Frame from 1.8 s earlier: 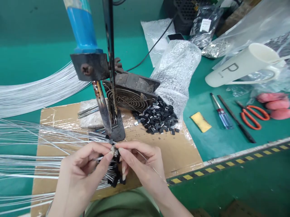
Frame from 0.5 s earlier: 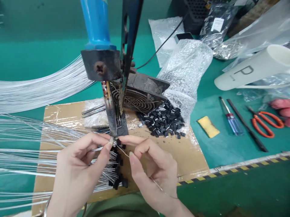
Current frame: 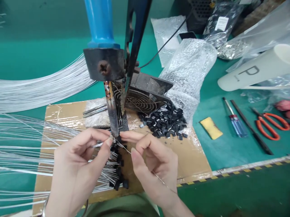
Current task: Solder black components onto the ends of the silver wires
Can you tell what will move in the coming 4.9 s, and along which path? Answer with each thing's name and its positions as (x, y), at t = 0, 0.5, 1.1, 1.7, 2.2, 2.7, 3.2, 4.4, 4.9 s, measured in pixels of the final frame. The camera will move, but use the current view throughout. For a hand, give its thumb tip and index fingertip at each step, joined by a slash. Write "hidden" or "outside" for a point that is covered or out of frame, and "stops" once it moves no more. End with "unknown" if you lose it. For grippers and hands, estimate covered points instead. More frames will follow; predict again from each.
small bunch of silver wires: (36, 172) (36, 173) (34, 173) (32, 174) stops

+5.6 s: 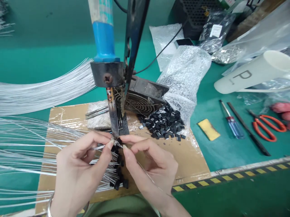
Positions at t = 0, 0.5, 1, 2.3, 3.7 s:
thin solder wire: (146, 172) (145, 172) (146, 172) (183, 157) (188, 157)
small bunch of silver wires: (36, 172) (35, 171) (36, 172) (46, 156) (46, 156)
small black component: (119, 141) (119, 141) (118, 141) (94, 216) (94, 216)
left hand: (110, 143)/(111, 148) (111, 143)/(113, 148) (110, 143)/(112, 149) (66, 108)/(66, 106) (41, 78)/(41, 79)
right hand: (124, 151)/(127, 160) (124, 150)/(126, 158) (124, 151)/(126, 159) (168, 133)/(169, 141) (172, 132)/(173, 140)

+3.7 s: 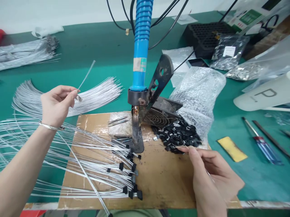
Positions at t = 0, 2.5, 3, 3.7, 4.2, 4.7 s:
thin solder wire: (208, 174) (167, 188) (164, 186) (162, 182) (155, 155) (168, 182)
small bunch of silver wires: (76, 92) hidden (98, 161) (78, 161) (75, 164) (77, 165)
right hand: (189, 145)/(190, 154) (139, 176)/(138, 178) (132, 170)/(135, 178) (137, 167)/(138, 177) (168, 154)/(145, 161) (137, 160)/(131, 161)

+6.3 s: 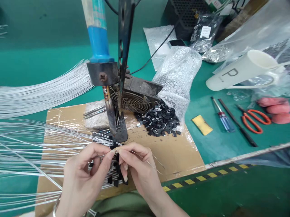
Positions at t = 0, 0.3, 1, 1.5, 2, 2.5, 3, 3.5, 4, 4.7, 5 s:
thin solder wire: (150, 164) (150, 164) (148, 164) (146, 163) (147, 163) (148, 159) (149, 160) (147, 164) (161, 151) (163, 153) (154, 158)
small black component: hidden hidden hidden hidden hidden hidden hidden hidden (139, 125) (137, 141) (125, 143)
left hand: (109, 153)/(110, 158) (111, 152)/(111, 158) (111, 152)/(111, 155) (108, 150)/(108, 155) (108, 152)/(107, 157) (109, 154)/(109, 160) (109, 153)/(109, 157) (109, 154)/(109, 156) (108, 151)/(108, 151) (107, 152)/(105, 153) (107, 151)/(107, 152)
right hand: (120, 151)/(117, 154) (120, 150)/(117, 154) (121, 149)/(119, 155) (118, 150)/(114, 152) (117, 152)/(116, 154) (118, 153)/(119, 157) (119, 151)/(117, 155) (120, 152)/(117, 153) (141, 127)/(138, 125) (136, 136)/(136, 138) (126, 141)/(125, 140)

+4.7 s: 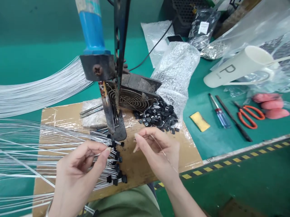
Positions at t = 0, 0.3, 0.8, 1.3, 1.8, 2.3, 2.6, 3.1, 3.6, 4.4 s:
thin solder wire: (162, 151) (154, 156) (148, 158) (147, 160) (145, 163) (135, 151) (145, 164) (142, 162) stops
small bunch of silver wires: (36, 175) (37, 175) (38, 165) (38, 165) (36, 160) (37, 161) (37, 160) (34, 171) (33, 169) (31, 171)
small black component: (135, 139) (124, 141) (115, 145) (114, 147) (114, 144) (113, 142) (114, 142) (114, 137) stops
left hand: (105, 151)/(104, 153) (106, 150)/(106, 151) (109, 150)/(110, 153) (109, 152)/(109, 154) (111, 147)/(111, 152) (110, 143)/(110, 147) (111, 142)/(110, 146) (110, 140)/(108, 144) (109, 137)/(110, 141) (109, 137)/(109, 142)
right hand: (134, 135)/(135, 136) (125, 140)/(123, 138) (116, 143)/(114, 145) (116, 145)/(112, 147) (134, 144)/(126, 139) (139, 149)/(139, 160) (130, 148)/(129, 155) (123, 146)/(129, 155) (123, 143)/(129, 153) (122, 144)/(129, 153)

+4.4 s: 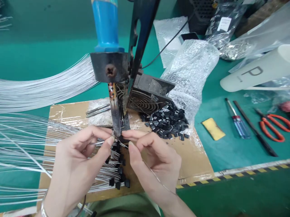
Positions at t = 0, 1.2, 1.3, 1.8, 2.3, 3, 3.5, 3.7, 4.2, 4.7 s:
thin solder wire: (150, 169) (149, 173) (149, 173) (148, 172) (148, 173) (148, 173) stops
small bunch of silver wires: (36, 169) (35, 169) (35, 169) (34, 169) (32, 171) (30, 171) stops
right hand: (127, 147)/(134, 159) (127, 148)/(131, 158) (126, 147)/(131, 157) (126, 148)/(130, 157) (126, 147)/(130, 156) (126, 147)/(129, 157) (126, 146)/(128, 156) (127, 146)/(129, 156) (125, 146)/(127, 155) (125, 146)/(127, 155)

